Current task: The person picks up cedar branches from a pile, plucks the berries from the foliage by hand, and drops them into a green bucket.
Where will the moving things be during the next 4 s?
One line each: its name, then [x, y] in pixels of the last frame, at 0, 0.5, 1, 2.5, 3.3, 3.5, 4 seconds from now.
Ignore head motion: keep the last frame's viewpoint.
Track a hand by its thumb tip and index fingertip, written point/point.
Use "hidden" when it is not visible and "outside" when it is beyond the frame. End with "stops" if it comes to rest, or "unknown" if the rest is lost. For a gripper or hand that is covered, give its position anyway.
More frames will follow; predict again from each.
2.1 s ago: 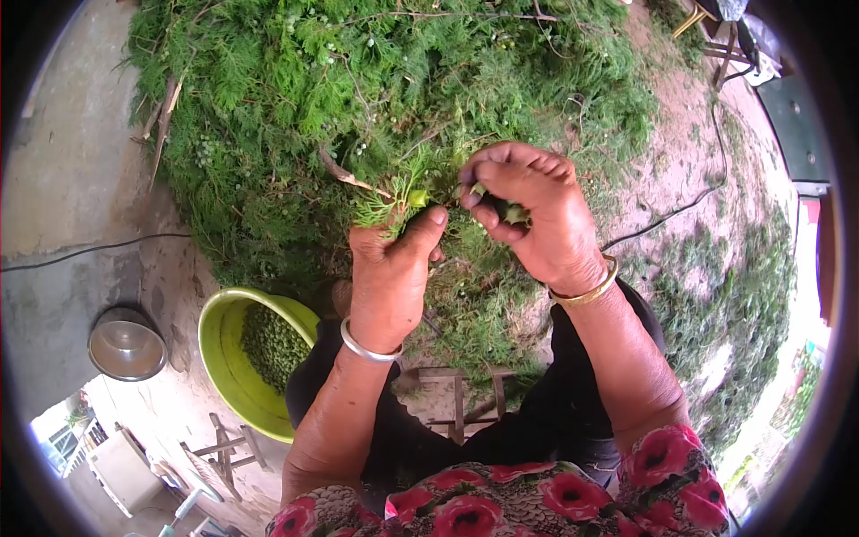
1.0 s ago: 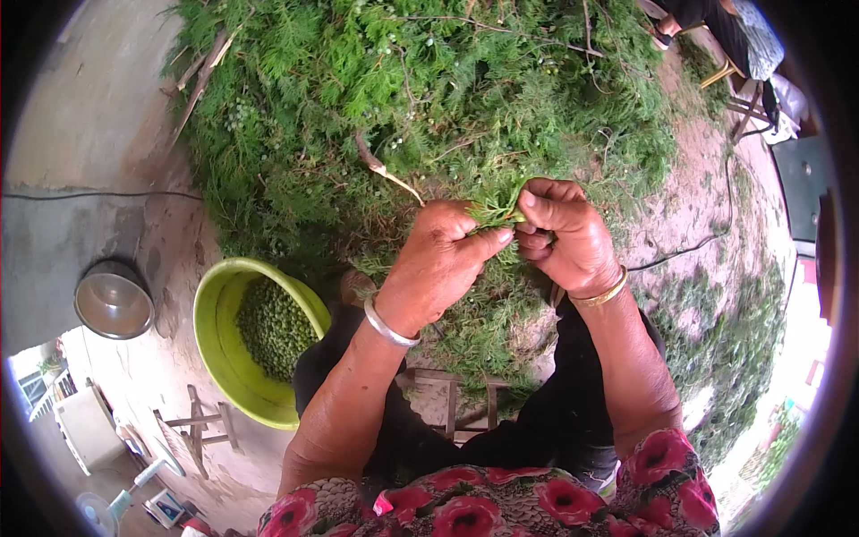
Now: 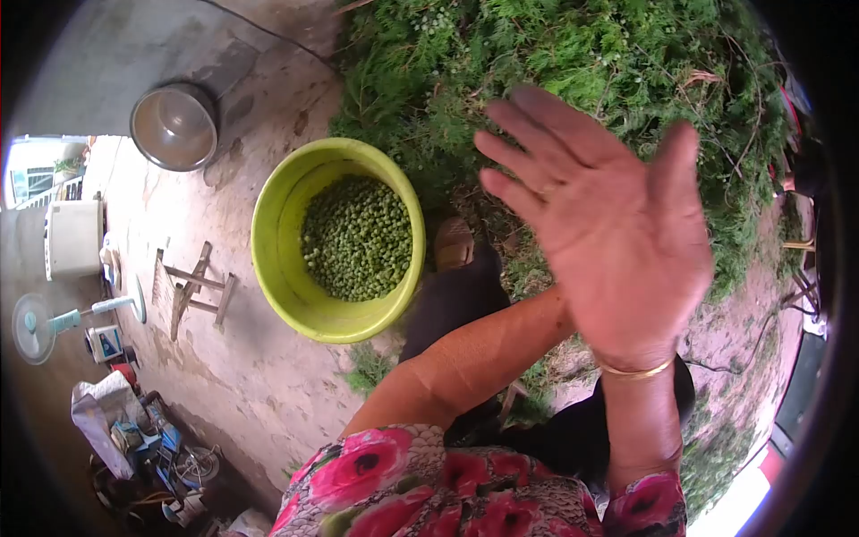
cedar sprig with berries: hidden [693, 213] [721, 234] [716, 231] [711, 224] [712, 229] [714, 221]
left hand: [665, 211]/[662, 210] [679, 187]/[683, 200] [709, 228]/[703, 230] [676, 327]/[692, 306] [707, 249]/[706, 222] [706, 265]/[706, 224] [708, 243]/[706, 217]
right hand: [688, 129]/[540, 100] [704, 240]/[688, 245] [707, 258]/[703, 260] [722, 245]/[714, 248] [711, 249]/[707, 253] [715, 246]/[706, 247] [703, 255]/[700, 258]

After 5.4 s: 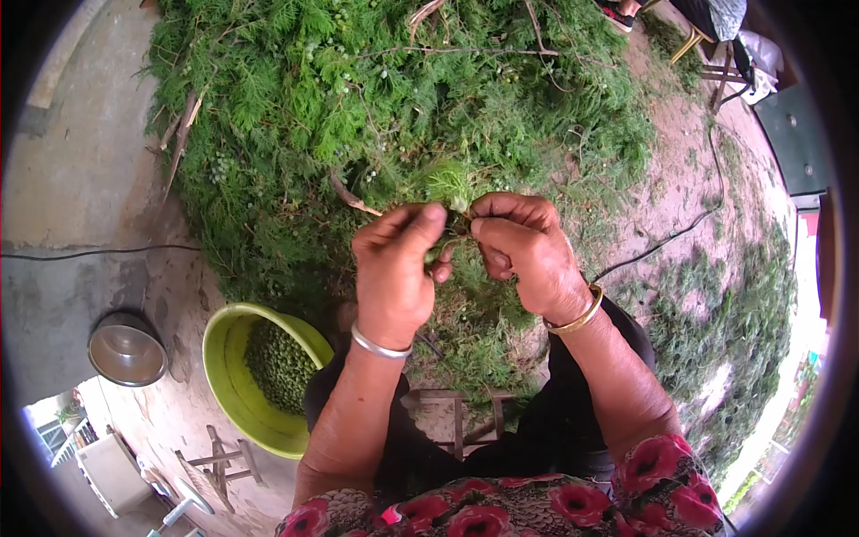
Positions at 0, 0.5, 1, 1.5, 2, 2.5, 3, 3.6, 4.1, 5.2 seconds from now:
cedar sprig with berries: [451, 191] [469, 177] [461, 186] [466, 180] [489, 165] [442, 204] [461, 201] [491, 175] [492, 180] [486, 197]
handful of green cedar berries: hidden [409, 228] [420, 229] [404, 229] [385, 231] hidden hidden [288, 257] hidden hidden
left hand: [432, 211]/[436, 209] [389, 201]/[408, 192] [386, 194]/[419, 185] [423, 211]/[436, 206] [370, 194]/[388, 202] [437, 211]/[432, 214] [464, 227]/[454, 216] [278, 240]/[283, 226] [231, 363]/[206, 358] [423, 221]/[419, 217]
right hand: [479, 226]/[473, 236] [495, 203]/[495, 216] [462, 221]/[473, 213] [465, 223]/[482, 246] [480, 222]/[506, 242] [463, 262]/[493, 265] [467, 252]/[479, 259] [491, 213]/[523, 243] [492, 214]/[535, 246] [512, 210]/[516, 191]

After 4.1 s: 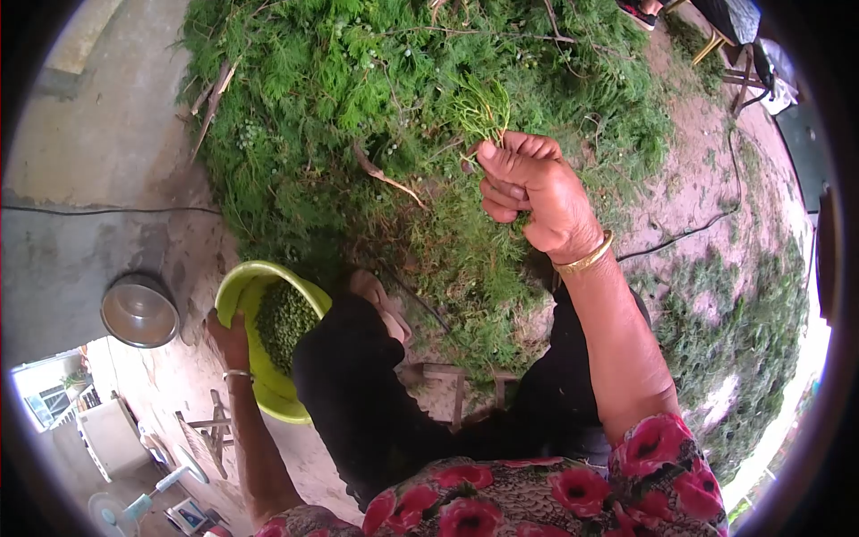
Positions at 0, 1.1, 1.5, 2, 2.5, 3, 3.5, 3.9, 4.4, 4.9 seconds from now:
cedar sprig with berries: [483, 114] [488, 148] hidden hidden hidden hidden hidden hidden hidden hidden
large forked cedar branch with berries: hidden [357, 132] [381, 138] [425, 100] [436, 171] [471, 156] [496, 138] [440, 156] [433, 152] [438, 146]
left hand: [239, 310]/[216, 304] [430, 168]/[427, 165] [449, 175]/[439, 155] [443, 183]/[434, 140] [440, 177]/[430, 162] [478, 203]/[422, 129] [467, 210]/[455, 195] [525, 279]/[520, 257] [410, 161]/[407, 149] [419, 158]/[401, 135]
right hand: [483, 143]/[525, 177] [512, 159]/[517, 144] [481, 178]/[484, 152] [493, 156]/[497, 150] [479, 172]/[477, 145] [482, 185]/[486, 180] [507, 129]/[499, 131] [469, 159]/[485, 183] [461, 158]/[472, 183] [463, 161]/[479, 181]

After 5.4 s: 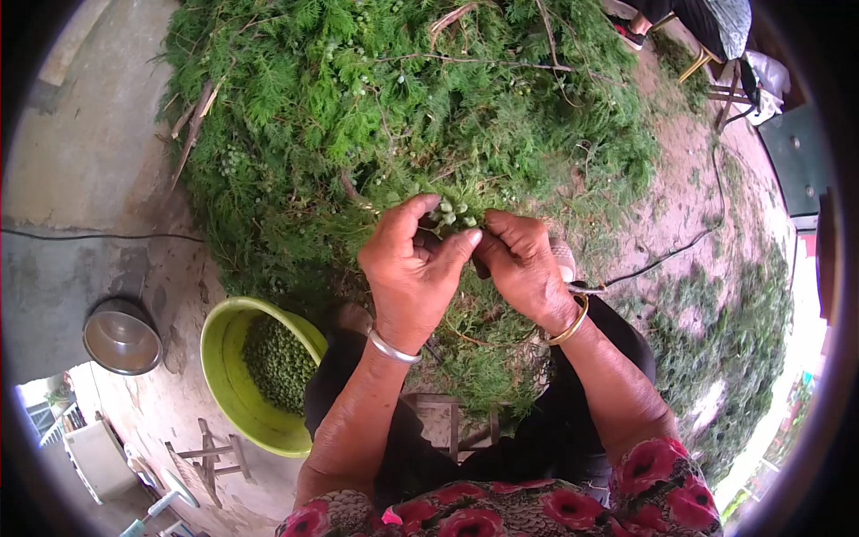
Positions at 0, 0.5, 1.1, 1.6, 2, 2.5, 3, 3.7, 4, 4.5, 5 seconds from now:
large forked cedar branch with berries: [456, 219] [464, 235] [474, 230] [465, 229] [468, 233] [465, 252] [460, 252] [463, 257] [462, 260] [466, 261] [473, 232]
handful of green cedar berries: hidden hidden [413, 223] [400, 228] [391, 232] hidden hidden hidden [397, 249] [409, 258] [421, 268]
left hand: [464, 231]/[436, 201] [457, 228]/[440, 215] [400, 212]/[415, 206] [439, 213]/[436, 219] [376, 200]/[386, 202] [450, 235]/[458, 231] [437, 227]/[446, 229] [444, 240]/[446, 239] [408, 219]/[409, 217] [460, 257]/[458, 250] [418, 230]/[427, 242]
right hand: [472, 243]/[488, 250] [472, 253]/[479, 252] [488, 234]/[509, 257] [485, 236]/[507, 258] [497, 239]/[520, 263] [491, 246]/[514, 270] [488, 249]/[511, 274] [483, 258]/[508, 279] [489, 259]/[515, 280] [481, 262]/[497, 279] [504, 220]/[529, 237]

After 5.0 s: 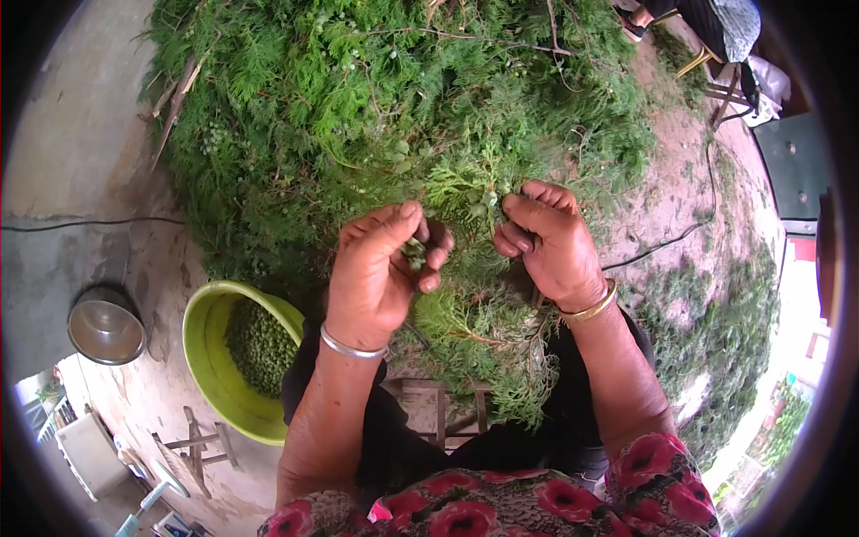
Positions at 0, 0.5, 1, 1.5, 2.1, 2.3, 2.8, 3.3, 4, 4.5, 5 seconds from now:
large forked cedar branch with berries: [472, 215] [458, 217] [457, 217] [463, 199] [464, 212] [462, 210] [464, 215] [455, 219] [402, 293] [497, 258] [506, 247]
handful of green cedar berries: [415, 252] [424, 243] [434, 233] [445, 223] [420, 233] [412, 236] [397, 233] [384, 230] [387, 355] [469, 365] hidden
left hand: [413, 210]/[423, 224] [447, 211]/[440, 217] [446, 210]/[442, 220] [429, 213]/[439, 208] [459, 225]/[457, 223] [412, 209]/[436, 218] [459, 221]/[451, 209] [345, 186]/[403, 179] [307, 310]/[410, 313] [478, 313]/[489, 333] [211, 397]/[180, 384]
right hand: [507, 203]/[534, 222] [480, 214]/[500, 235] [478, 214]/[500, 239] [501, 194]/[524, 222] [474, 221]/[490, 245] [486, 212]/[499, 240] [471, 236]/[483, 240] [492, 210]/[504, 235] [432, 325]/[425, 290] [512, 288]/[505, 276] [618, 257]/[607, 262]

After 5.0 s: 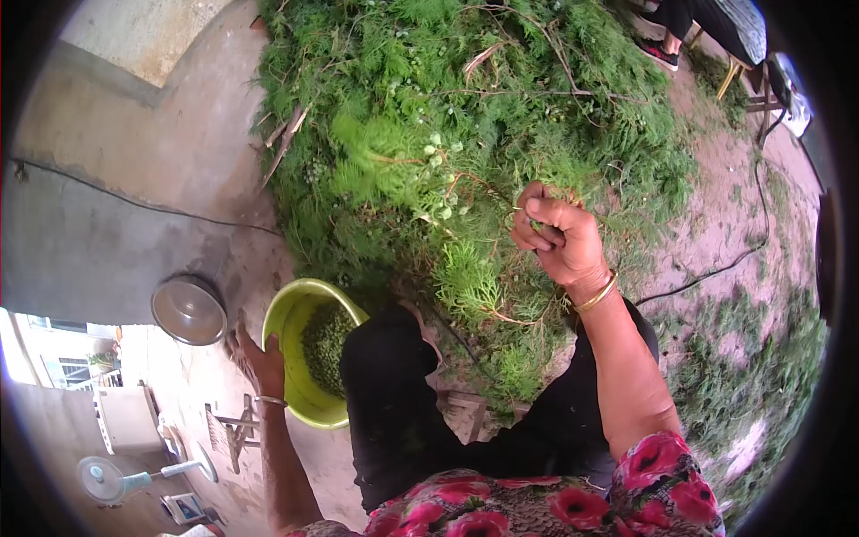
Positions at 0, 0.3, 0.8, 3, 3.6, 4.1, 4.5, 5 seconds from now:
large forked cedar branch with berries: [450, 195] [430, 205] [413, 214] [437, 182] [468, 151] [447, 173] [425, 192] [487, 148]
left hand: [278, 334]/[257, 318] [426, 276]/[423, 260] [443, 213]/[449, 218] [463, 252]/[467, 248] [398, 208]/[421, 197] [423, 219]/[427, 207] [443, 203]/[443, 200] [443, 235]/[457, 226]
right hand: [535, 203]/[532, 209] [506, 219]/[506, 226] [469, 238]/[467, 240] [474, 181]/[477, 205] [507, 160]/[512, 188] [492, 179]/[495, 206] [472, 198]/[480, 223] [513, 160]/[511, 183]

